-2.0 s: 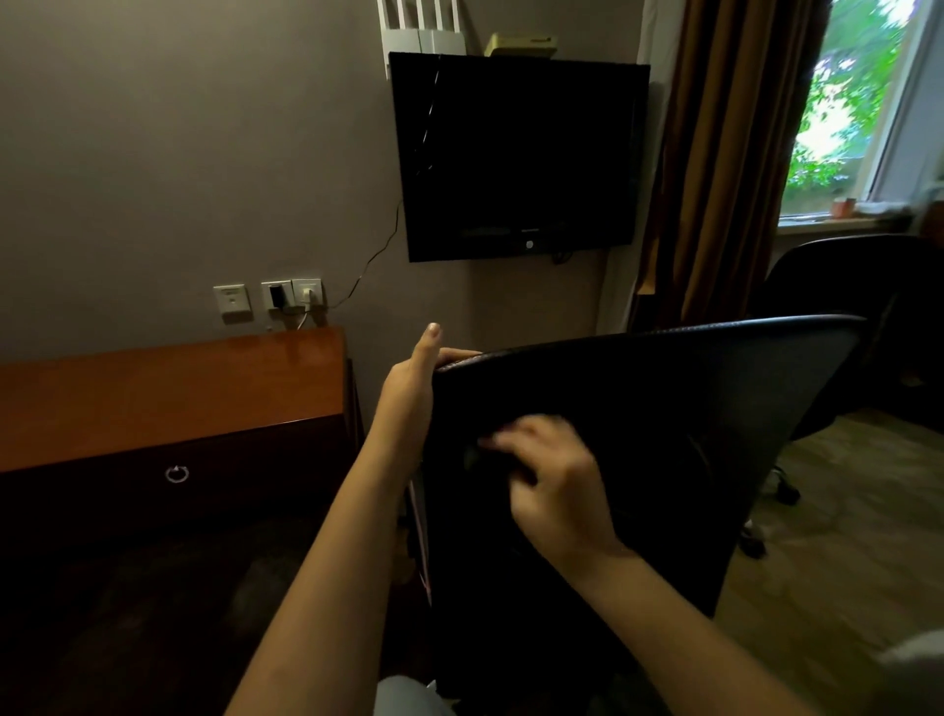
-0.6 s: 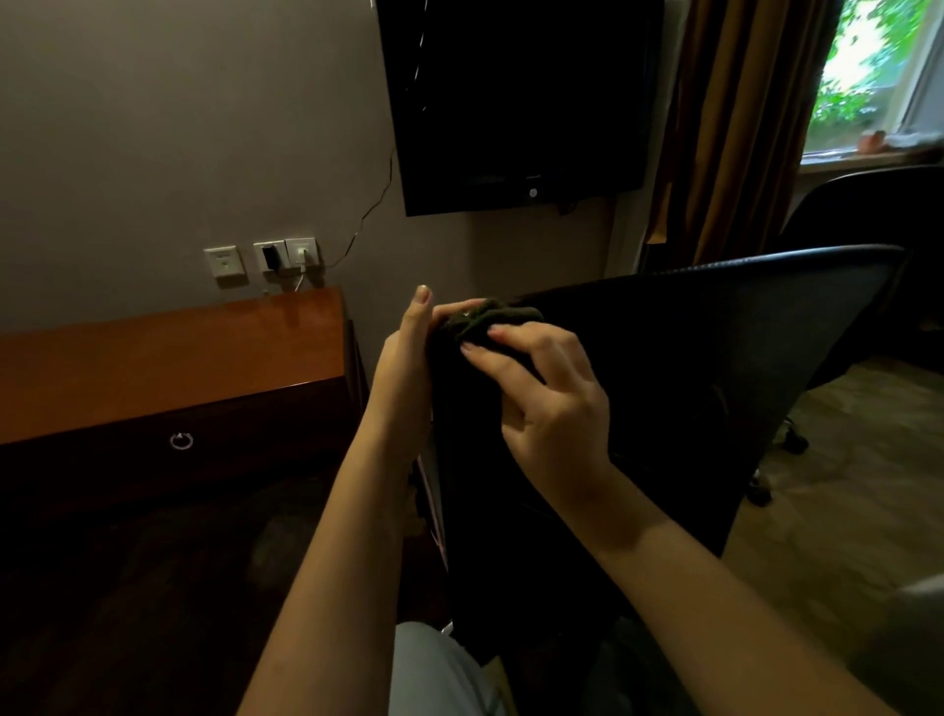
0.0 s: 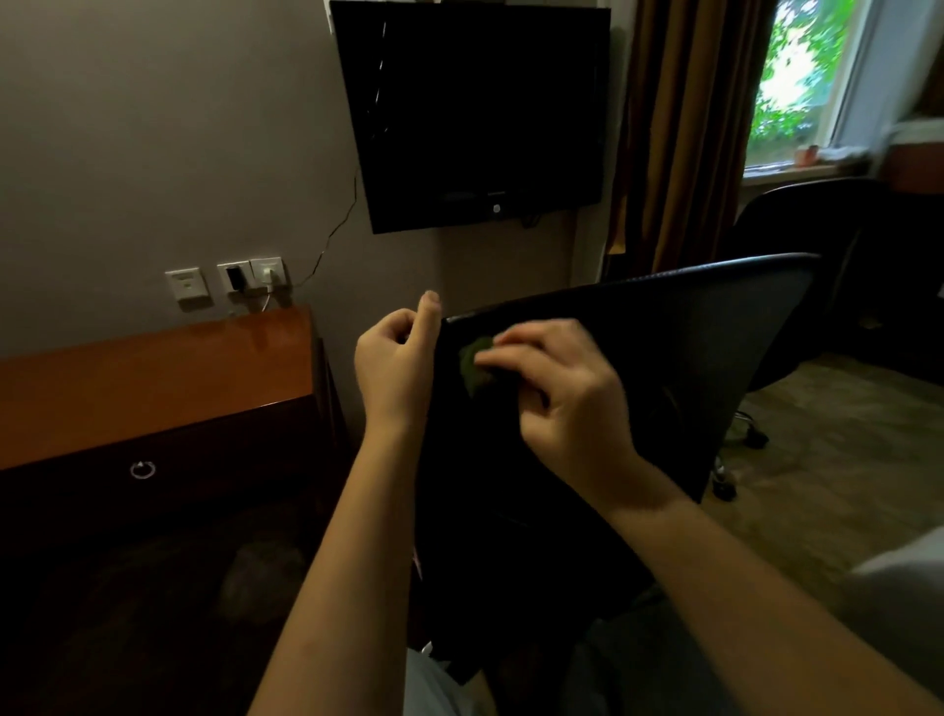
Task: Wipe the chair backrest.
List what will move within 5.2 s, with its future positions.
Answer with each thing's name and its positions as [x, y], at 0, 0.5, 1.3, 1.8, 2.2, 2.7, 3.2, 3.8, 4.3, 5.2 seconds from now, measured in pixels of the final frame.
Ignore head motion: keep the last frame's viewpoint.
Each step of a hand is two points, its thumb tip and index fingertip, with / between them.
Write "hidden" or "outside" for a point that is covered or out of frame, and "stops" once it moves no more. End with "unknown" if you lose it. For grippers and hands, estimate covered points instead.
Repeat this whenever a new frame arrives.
dark green cloth: [484, 366] [496, 485] [561, 401] [582, 386] [606, 386] [631, 403] [672, 380] [709, 280] [640, 448] [704, 470]
black mesh-back office chair: [583, 443] [567, 434] [551, 447] [543, 446] [543, 444] [543, 449] [556, 446] [536, 450] [520, 454] [519, 456]
left hand: [435, 290]/[435, 354] [394, 292]/[389, 345] [478, 263]/[478, 310] [450, 269]/[455, 313] [448, 269]/[454, 308] [453, 263]/[455, 307] [589, 257]/[566, 300] [541, 263]/[524, 304] [478, 262]/[472, 302] [488, 264]/[476, 305]
right hand: [513, 375]/[488, 344] [510, 480]/[481, 473] [580, 406]/[553, 386] [616, 394]/[576, 363] [621, 389]/[592, 371] [643, 412]/[611, 387] [679, 385]/[652, 371] [750, 300]/[716, 255] [644, 453]/[617, 442] [703, 479]/[681, 474]

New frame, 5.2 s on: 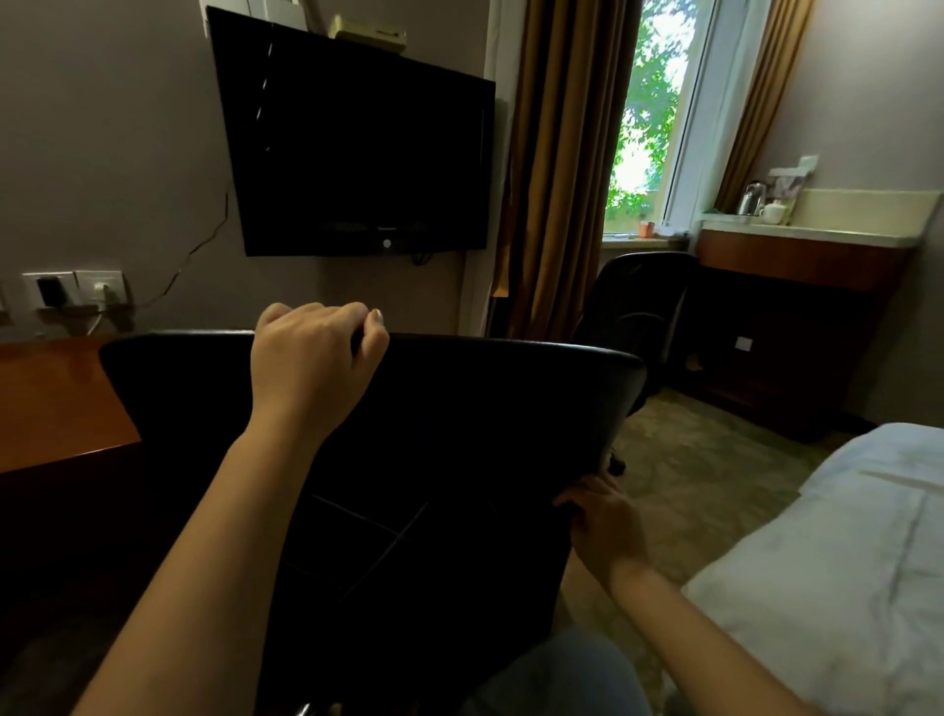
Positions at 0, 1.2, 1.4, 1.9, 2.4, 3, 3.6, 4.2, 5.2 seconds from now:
dark green cloth: [571, 506] [595, 511] [618, 412] [536, 523] [559, 379] [538, 532] [557, 578] [523, 494] [397, 547]
black mesh-back office chair: [391, 509] [397, 509] [392, 510] [399, 498] [405, 503] [410, 503] [402, 471] [403, 430] [403, 428]
left hand: [363, 304]/[350, 345] [363, 306]/[350, 344] [366, 306]/[352, 342] [371, 307]/[362, 342] [372, 310]/[360, 344] [388, 387]/[374, 327] [371, 627]/[349, 562] [355, 605]/[324, 552] [360, 590]/[328, 542]
right hand: [570, 515]/[551, 511] [601, 499]/[586, 496] [630, 419]/[613, 391] [540, 529]/[522, 505] [587, 392]/[570, 355] [526, 532]/[521, 503] [542, 566]/[554, 548] [519, 480]/[527, 460] [393, 544]/[384, 521]

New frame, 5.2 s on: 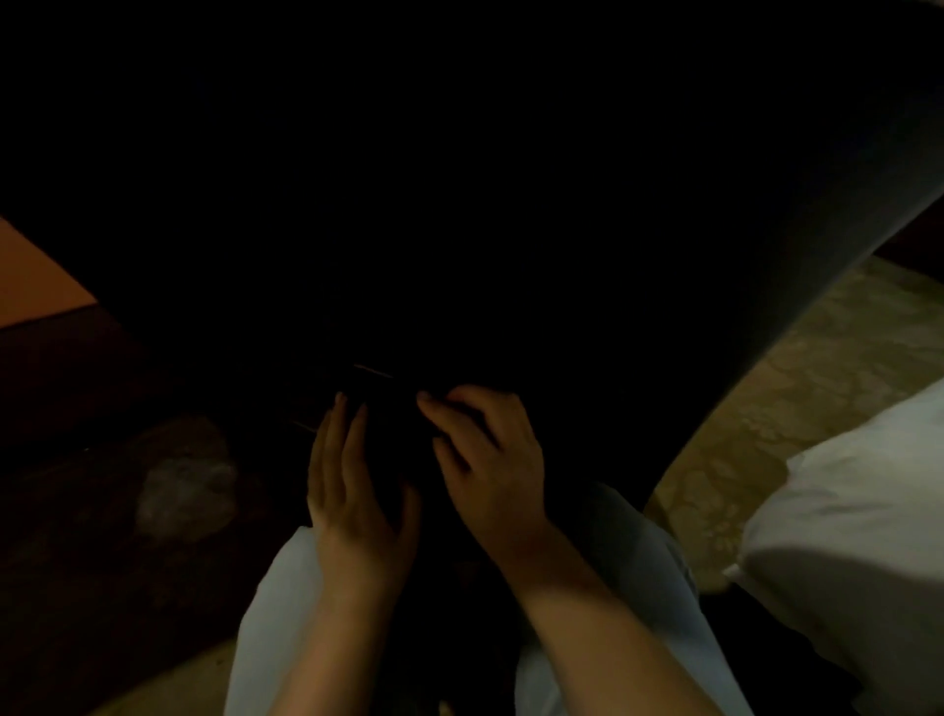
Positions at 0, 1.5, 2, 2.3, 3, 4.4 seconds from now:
dark green cloth: [447, 421] [649, 423] [503, 476] [714, 371] [568, 306] [350, 499]
black mesh-back office chair: [450, 258] [439, 294] [479, 326] [553, 349] [549, 356] [551, 344]
left hand: [406, 466]/[360, 409] [251, 417]/[135, 375] [298, 441]/[252, 401] [379, 454]/[339, 399] [278, 399]/[353, 430] [249, 410]/[354, 426]
right hand: [442, 416]/[427, 387] [618, 403]/[666, 377] [494, 464]/[495, 422] [679, 359]/[696, 322] [568, 285]/[536, 253] [367, 514]/[350, 496]

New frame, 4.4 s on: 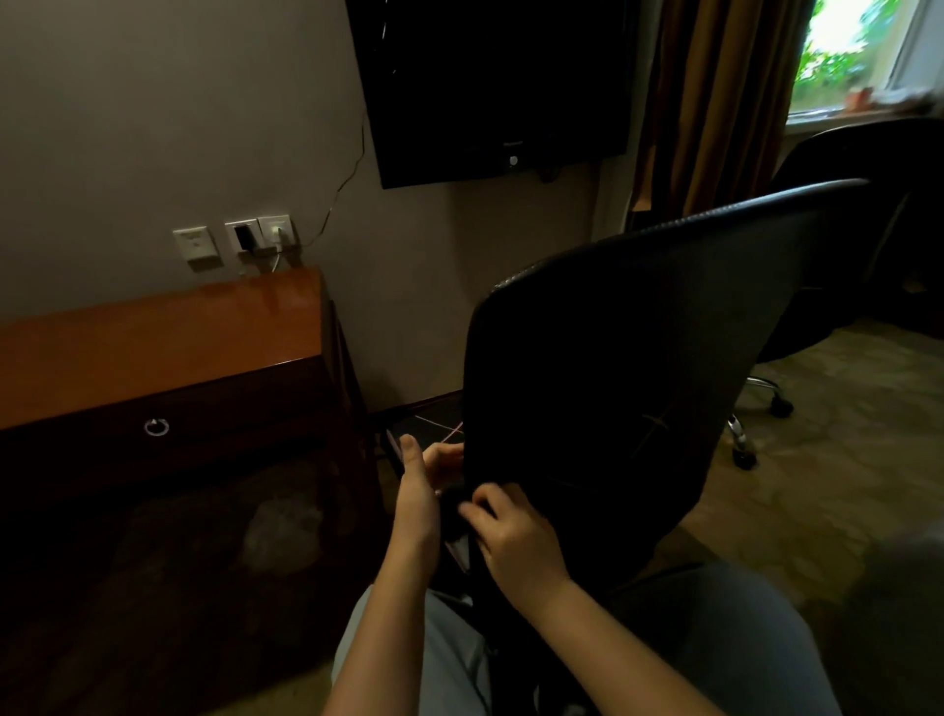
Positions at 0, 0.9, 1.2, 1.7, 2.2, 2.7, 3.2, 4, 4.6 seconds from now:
dark green cloth: [460, 512] [549, 473] [591, 430] [541, 413] [651, 445] [500, 460] [746, 432] [705, 424] [692, 503]
black mesh-back office chair: [612, 406] [602, 402] [577, 399] [561, 404] [561, 399] [553, 400] [541, 402] [532, 398] [533, 380]
left hand: [409, 437]/[471, 455] [461, 437]/[454, 441] [421, 428]/[419, 429] [445, 433]/[377, 400] [480, 435]/[416, 393] [461, 438]/[405, 389] [439, 429]/[387, 379] [477, 577]/[455, 533] [432, 584]/[428, 574]
right hand: [471, 526]/[461, 509] [555, 470]/[542, 452] [596, 444]/[573, 409] [543, 425]/[524, 394] [655, 457]/[641, 423] [507, 471]/[489, 452] [742, 442]/[731, 407] [706, 424]/[685, 399] [695, 505]/[673, 484]

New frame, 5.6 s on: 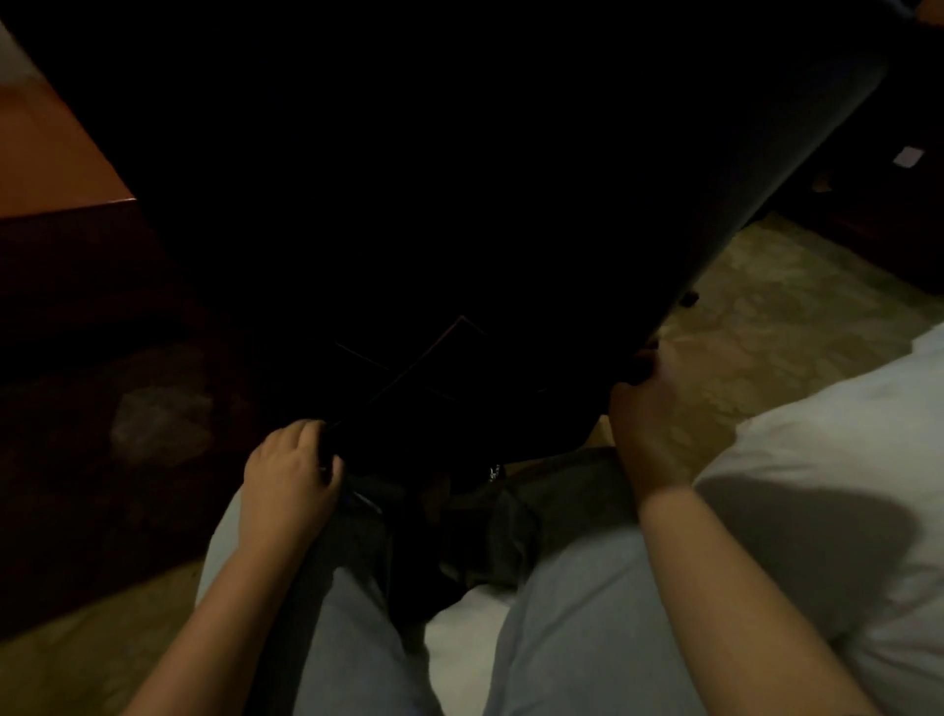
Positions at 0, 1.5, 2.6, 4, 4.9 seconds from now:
dark green cloth: [636, 368] [573, 343] [557, 342] [420, 362] [366, 368]
black mesh-back office chair: [450, 236] [431, 228] [467, 214] [455, 215] [478, 218]
left hand: [329, 464]/[314, 432] [263, 362]/[226, 344] [325, 381]/[313, 367] [316, 390]/[321, 370] [304, 386]/[322, 377]
right hand: [619, 382]/[622, 363] [554, 327]/[589, 314] [543, 339]/[552, 304] [409, 358]/[410, 328] [367, 369]/[363, 334]

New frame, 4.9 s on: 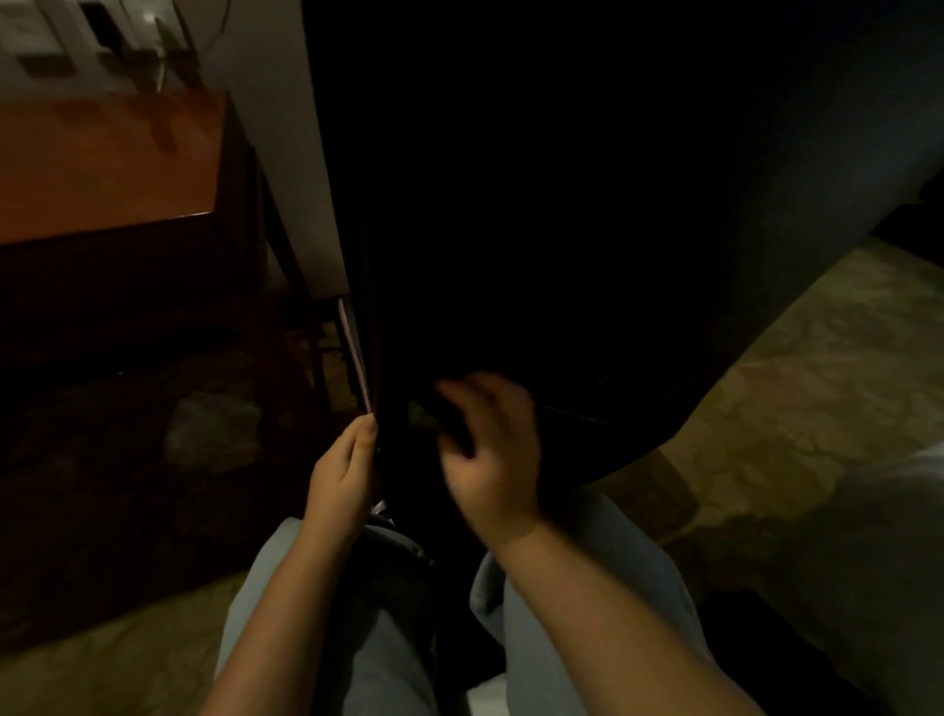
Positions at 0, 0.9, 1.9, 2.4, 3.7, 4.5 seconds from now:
dark green cloth: [447, 415] [519, 404] [376, 475] [659, 388] [414, 454] [508, 439]
black mesh-back office chair: [575, 244] [580, 243] [575, 239] [576, 243] [559, 238] [552, 237]
left hand: [371, 424]/[392, 417] [354, 425]/[387, 423] [325, 426]/[382, 429] [361, 449]/[360, 423] [393, 463]/[386, 429] [388, 461]/[384, 429]
right hand: [448, 415]/[446, 376] [510, 404]/[511, 359] [392, 457]/[374, 443] [649, 382]/[665, 348] [441, 461]/[418, 429] [509, 455]/[497, 420]

